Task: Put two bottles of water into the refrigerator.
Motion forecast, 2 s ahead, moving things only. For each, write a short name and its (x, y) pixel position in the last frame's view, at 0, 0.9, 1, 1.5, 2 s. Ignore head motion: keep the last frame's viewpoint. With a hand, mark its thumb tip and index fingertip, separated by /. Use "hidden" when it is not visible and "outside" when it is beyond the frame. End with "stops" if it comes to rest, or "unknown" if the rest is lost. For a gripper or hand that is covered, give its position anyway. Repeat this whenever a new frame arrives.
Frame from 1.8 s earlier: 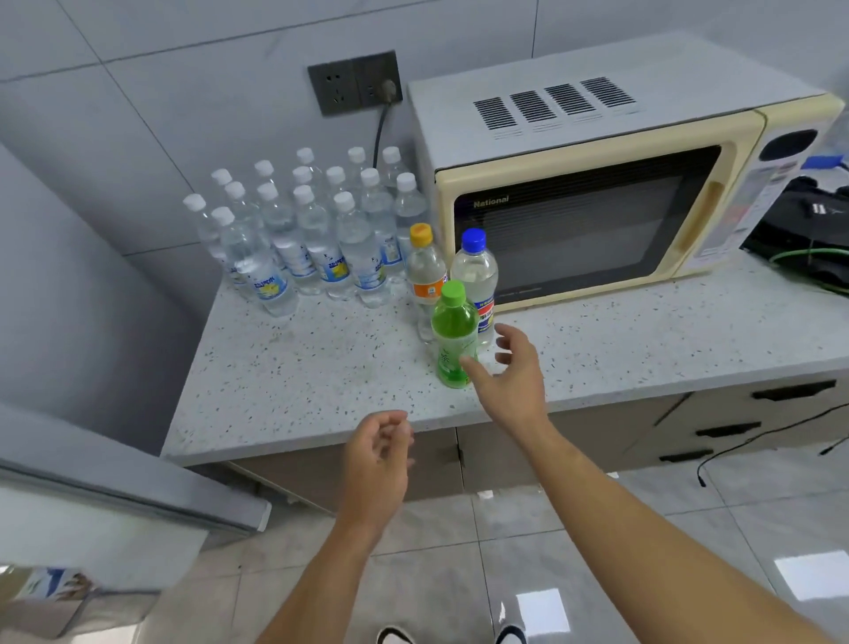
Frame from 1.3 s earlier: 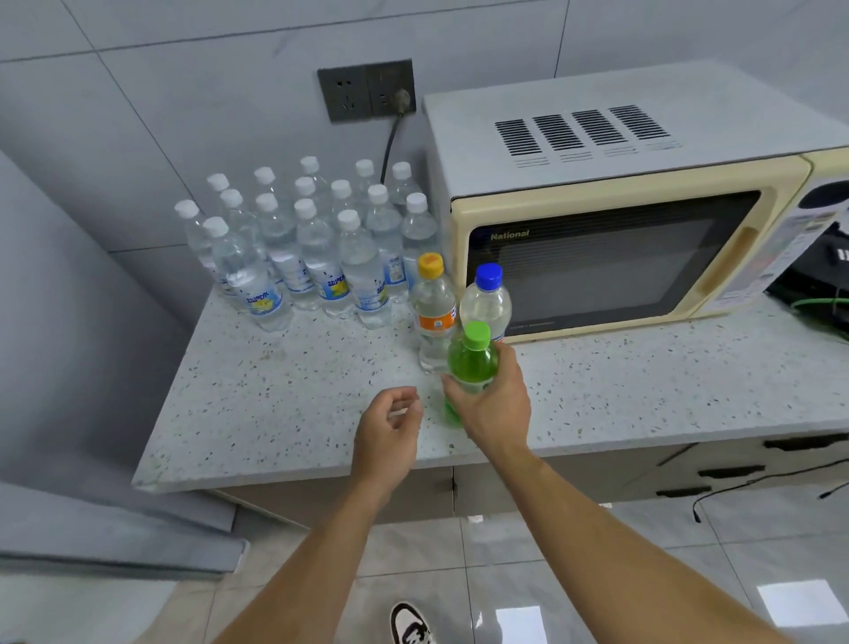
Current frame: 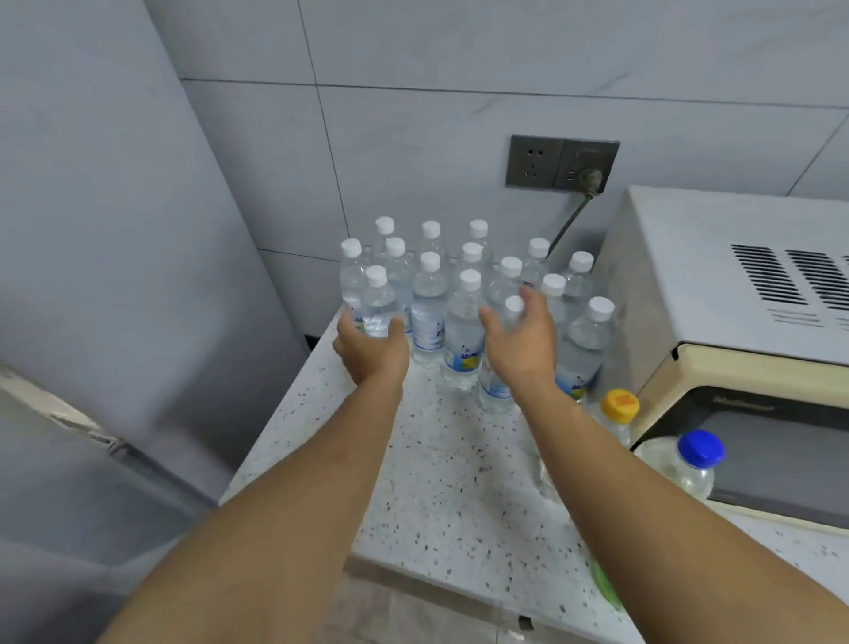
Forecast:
clear water bottle with white cap: (381, 316) (389, 437) (395, 447) (393, 442) (384, 591)
clear water bottle with white cap: (500, 359) (473, 440) (471, 449) (471, 433) (489, 520)
left hand: (396, 313)/(351, 308) (397, 395)/(391, 382) (405, 413)/(395, 396) (422, 467)/(384, 425) (414, 617)/(385, 574)
right hand: (484, 304)/(522, 285) (467, 402)/(476, 395) (464, 417)/(476, 404) (434, 459)/(475, 413) (468, 544)/(481, 512)

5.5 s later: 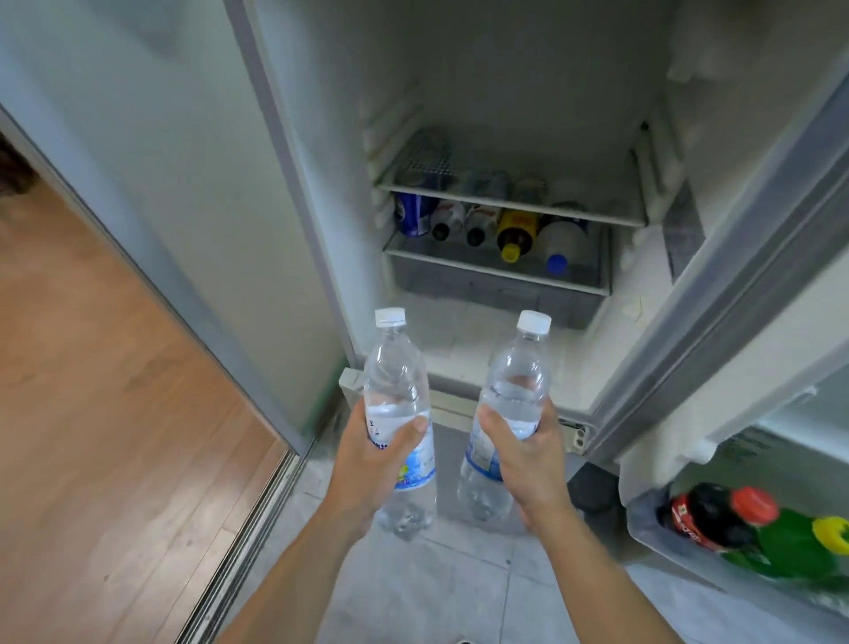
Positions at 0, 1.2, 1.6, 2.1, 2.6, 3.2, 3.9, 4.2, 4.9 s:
clear water bottle with white cap: (399, 422) (434, 100) (440, 110) (440, 83) (440, 88) (435, 87) (428, 82) (428, 82) hidden
clear water bottle with white cap: (507, 417) (474, 95) (476, 102) (477, 80) (472, 85) (467, 84) (463, 84) (463, 84) hidden
left hand: (424, 422)/(407, 396) (454, 89)/(428, 67) (451, 132)/(426, 103) (450, 107)/(428, 90) (449, 122)/(442, 118) (440, 120)/(440, 124) (471, 108)/(477, 107) (532, 227)/(528, 272) outside
right hand: (480, 410)/(501, 388) (454, 85)/(491, 77) (458, 133)/(489, 106) (459, 109)/(483, 94) (483, 119)/(490, 134) (465, 130)/(479, 130) (511, 149)/(506, 161) (561, 281)/(561, 312) outside

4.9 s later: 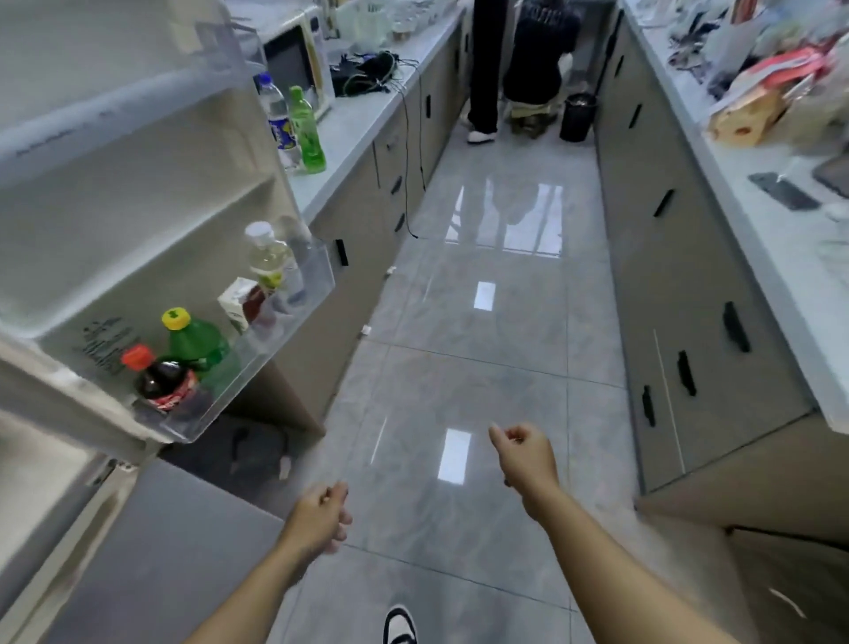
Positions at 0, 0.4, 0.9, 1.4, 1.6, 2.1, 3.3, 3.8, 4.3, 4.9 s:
clear water bottle with white cap: hidden hidden hidden hidden hidden (147, 174) (147, 174) (143, 174) (173, 177) (231, 188)
clear water bottle with white cap: hidden hidden hidden hidden hidden (177, 157) (177, 157) (173, 158) (190, 150) (238, 155)
left hand: (340, 485)/(345, 503) (328, 561)/(321, 584) (411, 400)/(412, 414) (408, 370)/(411, 381) (396, 364)/(400, 374) (376, 295)/(385, 303) (225, 165)/(220, 171) (123, 127)/(99, 119) (177, 141)/(160, 136) (214, 131)/(193, 132)
right hand: (492, 429)/(502, 449) (565, 547)/(566, 562) (596, 510)/(596, 521) (578, 324)/(579, 332) (545, 287)/(548, 293) (516, 255)/(522, 261) (251, 145)/(244, 145) (141, 118)/(118, 110) (186, 122)/(176, 118) (215, 116)/(203, 112)

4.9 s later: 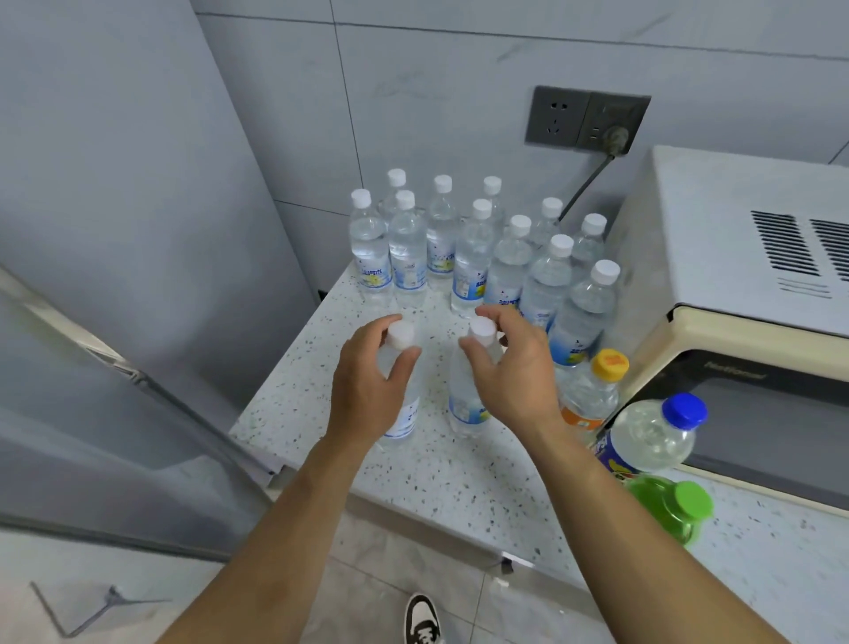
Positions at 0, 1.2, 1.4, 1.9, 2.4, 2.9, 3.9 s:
clear water bottle with white cap: (399, 388) (372, 452) (365, 520) outside outside outside outside
clear water bottle with white cap: (471, 381) (483, 424) (484, 473) outside outside outside outside
left hand: (416, 348)/(401, 320) (394, 450)/(378, 434) (368, 524)/(360, 505) outside outside outside outside
right hand: (465, 336)/(478, 313) (454, 460)/(473, 428) (463, 515)/(468, 485) outside outside outside outside

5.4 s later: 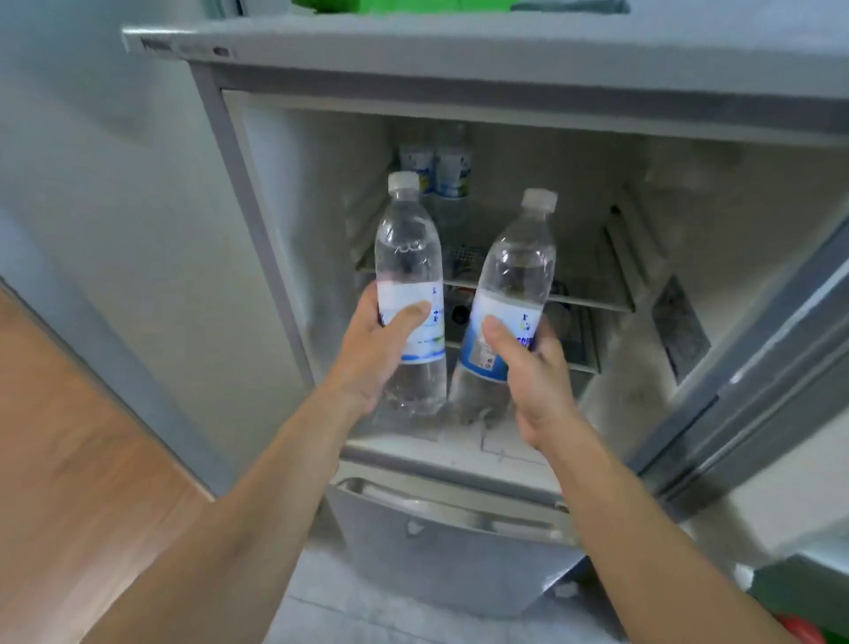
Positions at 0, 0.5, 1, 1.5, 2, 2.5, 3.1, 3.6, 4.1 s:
clear water bottle with white cap: (411, 299) (457, 206) (478, 190) (488, 189) (488, 183) (486, 178) hidden hidden hidden
clear water bottle with white cap: (505, 307) (539, 213) (534, 197) (532, 193) (526, 189) (523, 199) (523, 199) hidden hidden
left hand: (425, 309)/(412, 288) (477, 202)/(447, 171) (491, 203)/(465, 166) (497, 212)/(481, 193) (489, 214)/(468, 187) (475, 217)/(479, 201) (529, 547)/(538, 542) outside outside
right hand: (482, 326)/(497, 308) (522, 197)/(546, 191) (514, 187)/(552, 175) (512, 209)/(540, 205) (510, 222)/(526, 204) (529, 232)/(522, 231) outside outside outside

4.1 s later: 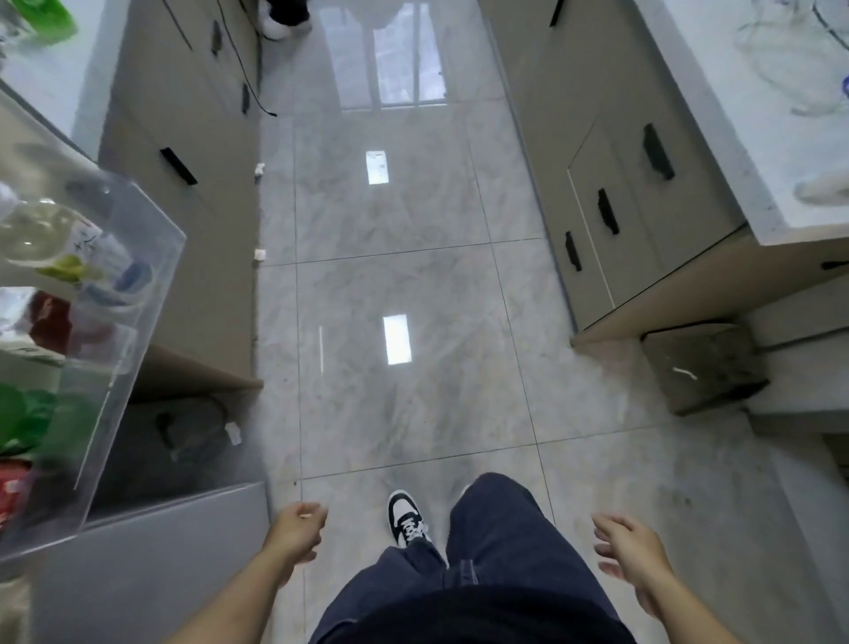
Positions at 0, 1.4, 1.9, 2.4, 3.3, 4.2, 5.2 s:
left hand: (323, 511)/(324, 518) (296, 233)/(302, 236) (244, 180)/(247, 180) (227, 186)/(236, 187) outside outside outside
right hand: (594, 522)/(594, 527) (440, 132)/(446, 138) (376, 95)/(381, 91) (219, 64)/(222, 66) outside outside outside

